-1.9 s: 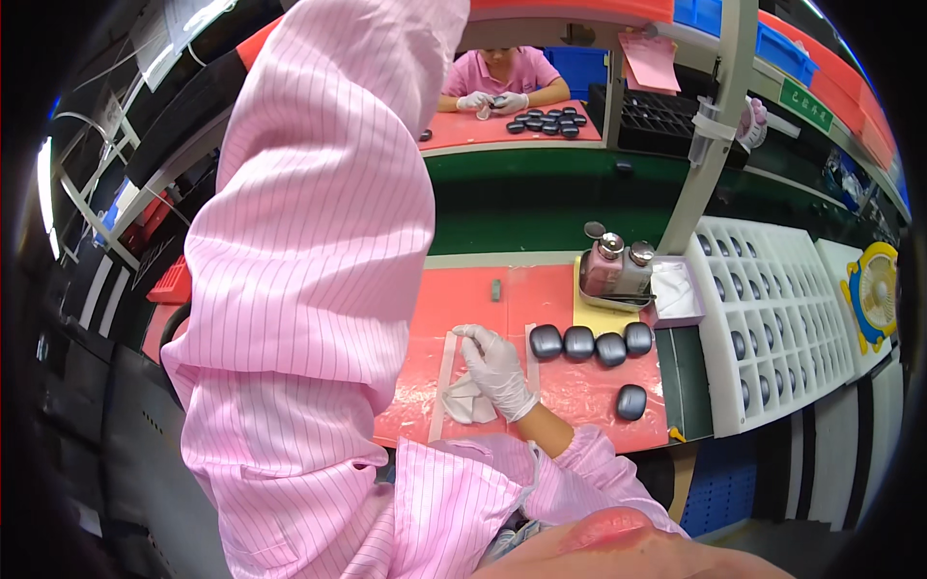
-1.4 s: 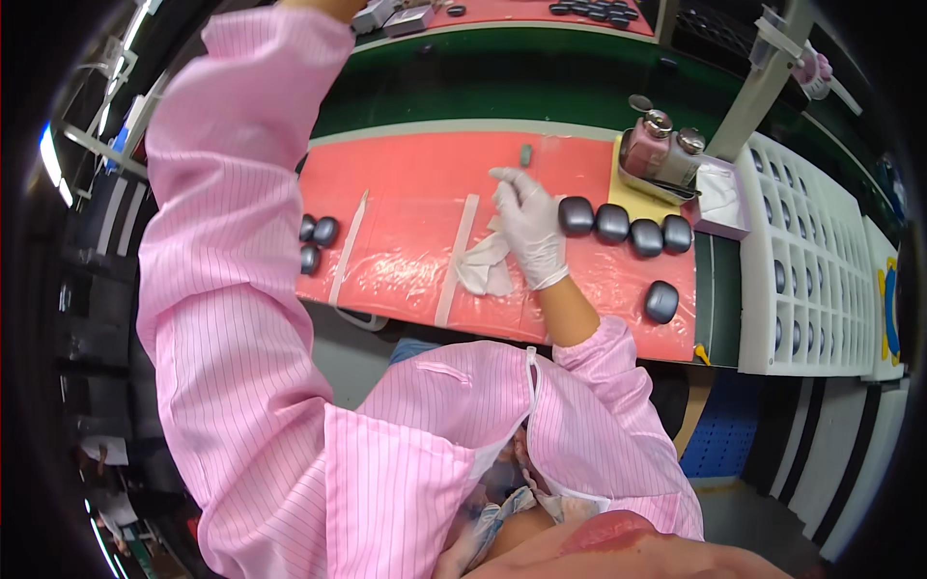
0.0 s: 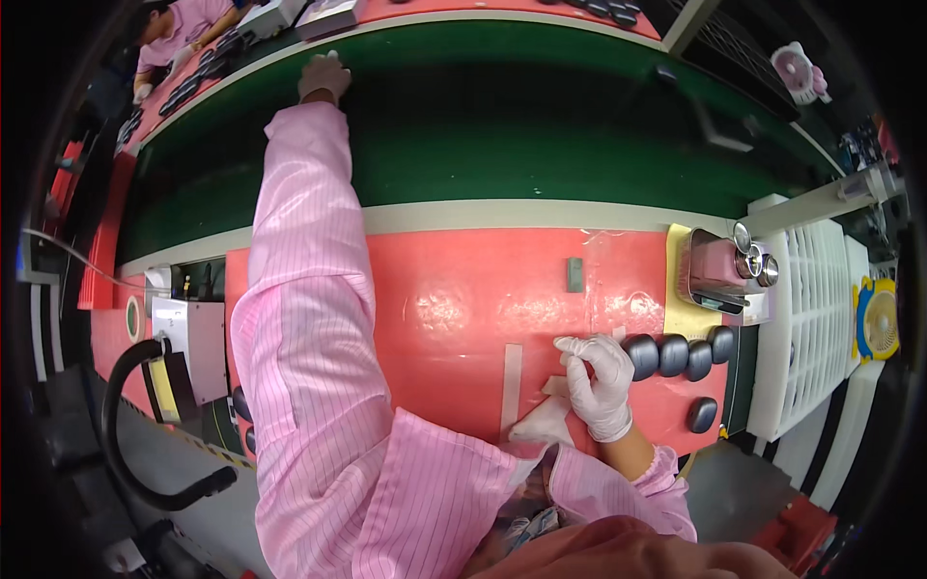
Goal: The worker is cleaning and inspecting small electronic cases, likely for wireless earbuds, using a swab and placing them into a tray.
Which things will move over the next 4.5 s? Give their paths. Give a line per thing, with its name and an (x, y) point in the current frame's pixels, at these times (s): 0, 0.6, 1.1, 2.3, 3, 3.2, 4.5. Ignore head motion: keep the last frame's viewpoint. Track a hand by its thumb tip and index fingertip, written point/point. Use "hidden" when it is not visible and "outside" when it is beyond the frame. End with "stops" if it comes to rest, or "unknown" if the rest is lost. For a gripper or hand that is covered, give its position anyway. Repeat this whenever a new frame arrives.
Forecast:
dark grey earbud case: hidden (519, 406) (528, 476) (258, 420) (414, 462) (447, 460) (464, 494)
white cleaning cloth: (543, 421) (543, 421) (543, 421) (560, 421) hidden hidden (498, 495)
left hand: (347, 71)/(332, 60) (500, 420)/(532, 396) (528, 497)/(521, 467) (240, 418)/(252, 409) (348, 449)/(424, 425) (389, 445)/(472, 428) (425, 466)/(485, 475)
right hand: (570, 358)/(562, 345) (541, 410)/(539, 374) (564, 479)/(548, 452) (570, 424)/(558, 413) (765, 250)/(759, 224) (691, 322)/(680, 280) (521, 484)/(502, 493)

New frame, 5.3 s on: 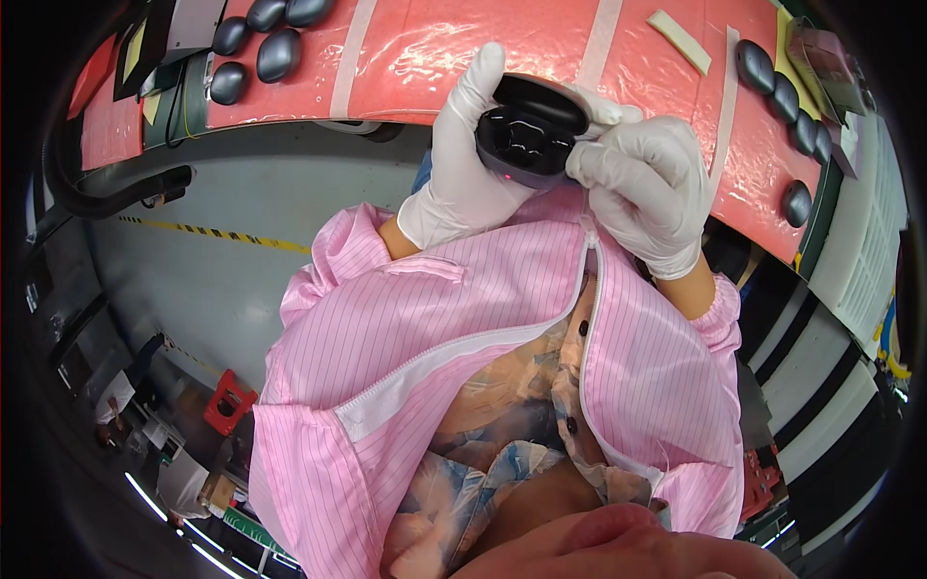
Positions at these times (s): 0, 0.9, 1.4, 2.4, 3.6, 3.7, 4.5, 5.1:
dark grey earbud case: (530, 130) (539, 136) (528, 144) (498, 144) (530, 142) (533, 142) (558, 153) (506, 146)
white cleaning cloth: (582, 156) (658, 137) (638, 153) (567, 132) (578, 171) (583, 164) (597, 191) (597, 170)
left hand: (456, 50)/(592, 99) (399, 89)/(613, 87) (410, 103)/(588, 75) (463, 139)/(523, 68) (445, 58)/(590, 106) (450, 62)/(603, 111) (576, 213)/(588, 84) (431, 173)/(554, 77)
right hand: (607, 164)/(588, 166) (649, 164)/(649, 135) (646, 161)/(645, 125) (571, 156)/(554, 121) (591, 182)/(581, 171) (610, 168)/(594, 152) (592, 176)/(587, 156) (627, 178)/(608, 149)

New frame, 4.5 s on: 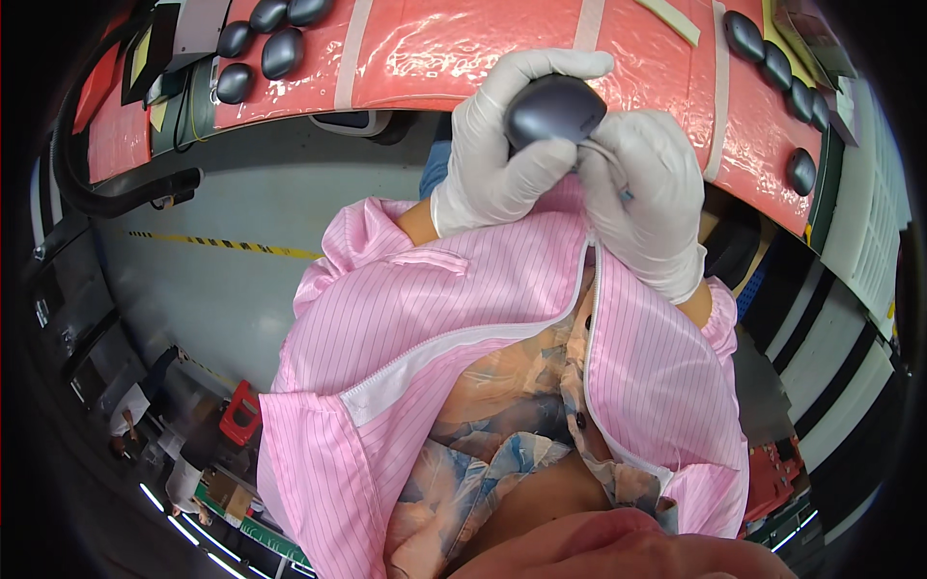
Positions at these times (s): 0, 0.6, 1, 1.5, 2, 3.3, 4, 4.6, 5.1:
dark grey earbud case: (555, 113) (503, 109) (511, 105) (493, 88) (499, 73) (469, 84) (514, 88) (496, 101) (516, 120)
white cleaning cloth: (600, 156) (599, 135) (510, 193) (545, 164) (566, 109) (577, 123) (555, 126) (603, 138) (611, 114)
left hand: (576, 159)/(580, 53) (430, 129)/(546, 48) (424, 87)/(540, 50) (510, 132)/(471, 7) (414, 42)/(502, 27) (407, 178)/(561, 67) (405, 50)/(541, 28) (363, 91)/(538, 25) (423, 88)/(571, 59)
right hand: (594, 143)/(586, 122) (627, 140)/(606, 114) (528, 198)/(506, 181) (529, 148)/(535, 151) (581, 121)/(555, 96) (600, 123)/(586, 104) (581, 135)/(560, 123) (611, 154)/(605, 129) (632, 128)/(625, 114)

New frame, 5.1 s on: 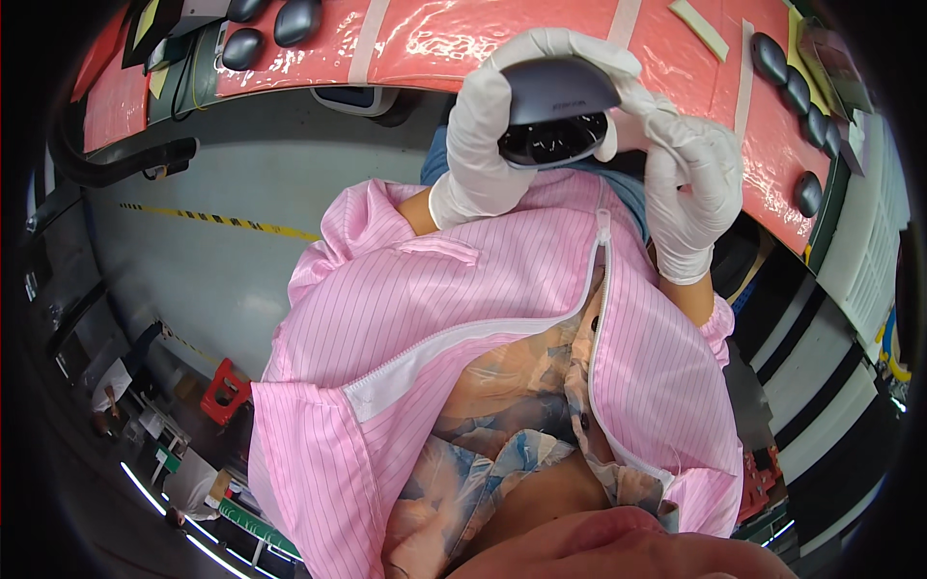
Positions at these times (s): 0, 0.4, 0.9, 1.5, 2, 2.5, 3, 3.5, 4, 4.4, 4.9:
dark grey earbud case: (556, 110) (569, 101) (579, 98) (578, 83) (593, 105) (590, 118) (591, 116) (598, 106) (767, 180) (789, 196) hidden
white cleaning cloth: (637, 116) (667, 120) (672, 119) (673, 77) (666, 59) stops
left hand: (468, 62)/(613, 56) (473, 44)/(629, 58) (481, 41)/(643, 61) (527, 28)/(615, 78) (576, 81)/(637, 93) (571, 80)/(638, 108) (564, 53)/(639, 102) (610, 156)/(609, 39) (639, 166)/(645, 81) (614, 116)/(643, 68) (622, 115)/(651, 83)
right hand: (657, 132)/(655, 118) (669, 127)/(678, 105) (676, 126)/(681, 109) (686, 93)/(666, 74) (615, 171)/(634, 57) (598, 167)/(620, 76) (595, 165)/(629, 69) (640, 141)/(696, 70) (753, 189)/(772, 165) (794, 197)/(798, 194) unknown

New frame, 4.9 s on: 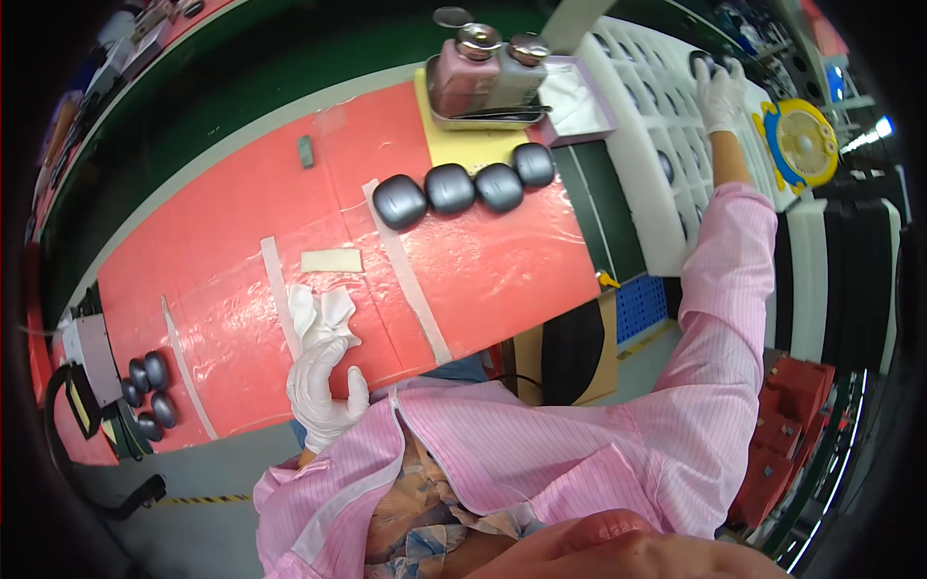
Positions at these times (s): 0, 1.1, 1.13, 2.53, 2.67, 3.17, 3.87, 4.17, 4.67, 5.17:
dark grey earbud case: (400, 201) (400, 201) (400, 201) (347, 253) (148, 310) hidden hidden hidden hidden hidden
dark grey earbud case: (449, 188) (449, 188) (449, 188) (337, 204) (93, 254) hidden hidden hidden hidden hidden
dark grey earbud case: (498, 187) (498, 187) (498, 187) outside hidden hidden hidden hidden hidden hidden
dark grey earbud case: (533, 165) (533, 165) (536, 164) outside hidden hidden hidden hidden hidden hidden
left hand: (348, 367)/(335, 343) (344, 377)/(322, 349) (346, 364)/(325, 326) (338, 308)/(351, 239) (159, 371)/(139, 284) unknown
right hand: (697, 60)/(716, 67) (565, 160)/(585, 154) (561, 160)/(583, 154) (514, 18)/outside unknown

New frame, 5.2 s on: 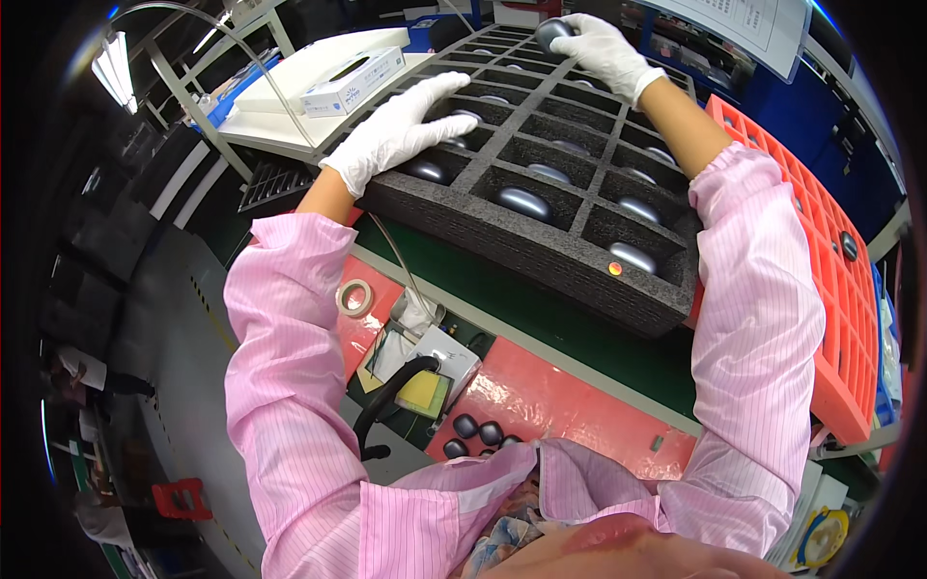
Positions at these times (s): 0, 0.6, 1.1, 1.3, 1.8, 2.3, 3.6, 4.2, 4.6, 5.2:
dark grey earbud case: (553, 35) (594, 84) (649, 117) (681, 73) (653, 83) (536, 43) hidden hidden hidden hidden
black foam grid tray: (539, 152) (539, 152) (539, 152) (539, 152) (528, 146) (485, 157) hidden hidden hidden hidden
dark grey earbud case: hidden hidden hidden hidden hidden hidden (706, 329) (709, 330) (688, 379) (621, 547)
left hand: (466, 121)/(463, 82) (547, 107)/(541, 82) (573, 139)/(564, 110) (474, 91)/(463, 67) (398, 148)/(383, 131) (302, 116)/(317, 101) (615, 332)/(602, 309) (694, 324)/(697, 311) (668, 370)/(671, 350) (615, 490)/(625, 481)
right hand: (548, 45)/(546, 31) (592, 70)/(587, 83) (637, 94)/(640, 106) (669, 57)/(667, 72) (637, 61)/(638, 76) (523, 40)/(522, 36) (609, 485)/(606, 478) (638, 489)/(638, 485) (645, 482)/(642, 479) (633, 494)/(639, 478)

